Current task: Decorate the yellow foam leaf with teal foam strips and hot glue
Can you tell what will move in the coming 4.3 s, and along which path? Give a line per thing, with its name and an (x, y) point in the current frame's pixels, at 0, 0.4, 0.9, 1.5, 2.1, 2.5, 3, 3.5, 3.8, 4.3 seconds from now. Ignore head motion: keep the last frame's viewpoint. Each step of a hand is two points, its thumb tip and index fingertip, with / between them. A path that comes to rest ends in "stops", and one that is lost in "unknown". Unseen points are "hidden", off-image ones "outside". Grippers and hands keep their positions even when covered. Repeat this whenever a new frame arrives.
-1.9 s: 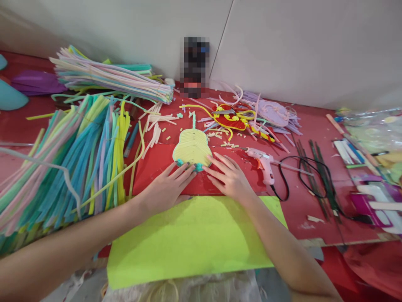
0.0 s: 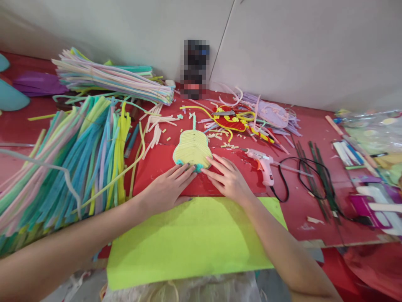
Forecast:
yellow leaf-shaped fan with teal trim and stem: (193, 148) (193, 149) (193, 149) (193, 148) (193, 148) (192, 148) (193, 149) (196, 151) (200, 150) (192, 138)
right hand: (212, 178)/(202, 169) (212, 178)/(202, 168) (215, 177)/(203, 170) (215, 176)/(202, 168) (212, 178)/(203, 169) (211, 178)/(202, 167) (212, 178)/(204, 164) (214, 178)/(211, 160) (215, 180)/(211, 162) (264, 163)/(264, 140)

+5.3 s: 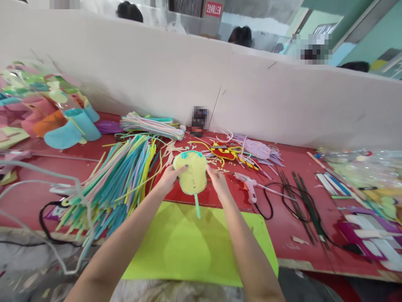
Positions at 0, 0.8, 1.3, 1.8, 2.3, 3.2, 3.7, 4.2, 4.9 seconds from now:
yellow leaf-shaped fan with teal trim and stem: (192, 174) (196, 183) (196, 183) (195, 184) (194, 187) stops
left hand: (188, 167)/(187, 164) (195, 176)/(194, 174) (193, 173)/(193, 174) (187, 171)/(186, 167) (184, 175)/(185, 170) (158, 175)/(156, 176) (156, 180)/(156, 181) (152, 171)/(148, 173) (139, 138)/(140, 137)
right hand: (207, 168)/(203, 171) (210, 169)/(208, 173) (215, 167)/(210, 170) (209, 171)/(207, 168) (206, 174)/(206, 174) stops

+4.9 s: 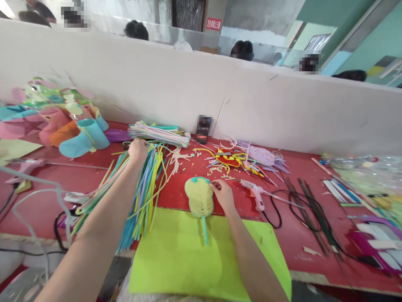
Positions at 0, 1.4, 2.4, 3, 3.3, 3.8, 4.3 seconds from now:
teal pipe cleaner: hidden (172, 148) (221, 165) (222, 173) (233, 176) (239, 161) (249, 176)
left hand: (147, 146)/(148, 145) (157, 153)/(160, 151) (194, 171)/(192, 176) (196, 173)/(196, 179) (195, 173)/(196, 175) (195, 180)/(193, 180) (188, 171)/(189, 170)
right hand: (213, 184)/(213, 184) (191, 141)/(190, 144) (252, 171)/(248, 174) (216, 179)/(213, 173) (223, 176)/(222, 174) (244, 172)/(247, 170) (252, 170)/(235, 173)

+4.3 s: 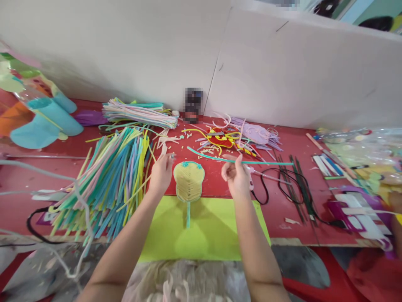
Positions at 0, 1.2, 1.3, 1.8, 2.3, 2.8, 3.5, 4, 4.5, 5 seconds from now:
teal pipe cleaner: (239, 162) (200, 172) (200, 173) (196, 175) hidden hidden hidden hidden hidden hidden
teal pipe cleaner: hidden hidden hidden hidden hidden hidden hidden (140, 164) (138, 171) (123, 215)
bunch of multicolored pipe cleaners: (108, 178) (108, 178) (108, 178) (108, 178) (108, 178) (108, 171) (120, 169) (121, 169) (120, 169) (115, 167)
left hand: (173, 158)/(176, 156) (174, 183)/(177, 189) (175, 187)/(178, 194) (167, 196)/(175, 198) (137, 196)/(142, 198) (101, 179)/(92, 168) (119, 176)/(120, 170) (125, 178)/(124, 170) (132, 177)/(124, 167) (120, 171)/(116, 169)
right hand: (242, 155)/(224, 158) (223, 169)/(220, 169) (223, 169)/(221, 169) (221, 170)/(219, 169) (216, 179)/(213, 176) (192, 189)/(189, 188) (166, 180)/(162, 179) (129, 184)/(131, 185) (131, 181)/(138, 186) (114, 216)/(127, 216)

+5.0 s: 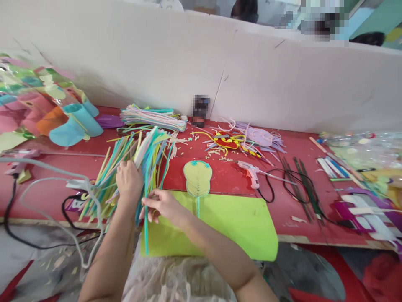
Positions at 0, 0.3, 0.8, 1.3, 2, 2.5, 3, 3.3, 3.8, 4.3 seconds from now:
teal pipe cleaner: (146, 200) (172, 193) (216, 178) (223, 174) (221, 161) (209, 146) (208, 143) (217, 163) (218, 168) (206, 160)
bunch of multicolored pipe cleaners: (134, 163) (128, 167) (126, 170) stops
left hand: (138, 166)/(134, 165) (132, 165)/(114, 157) (167, 169)/(170, 159) (162, 168)/(166, 157) (194, 167)/(197, 167) (184, 160)/(186, 160) (183, 159)/(186, 159) (192, 167)/(195, 166) (196, 175)/(200, 174) (192, 163)/(194, 155)
right hand: (140, 199)/(148, 202) (171, 198)/(173, 201) (214, 181)/(214, 185) (221, 174)/(221, 177) (238, 154)/(235, 155) (250, 174)/(255, 177) unknown

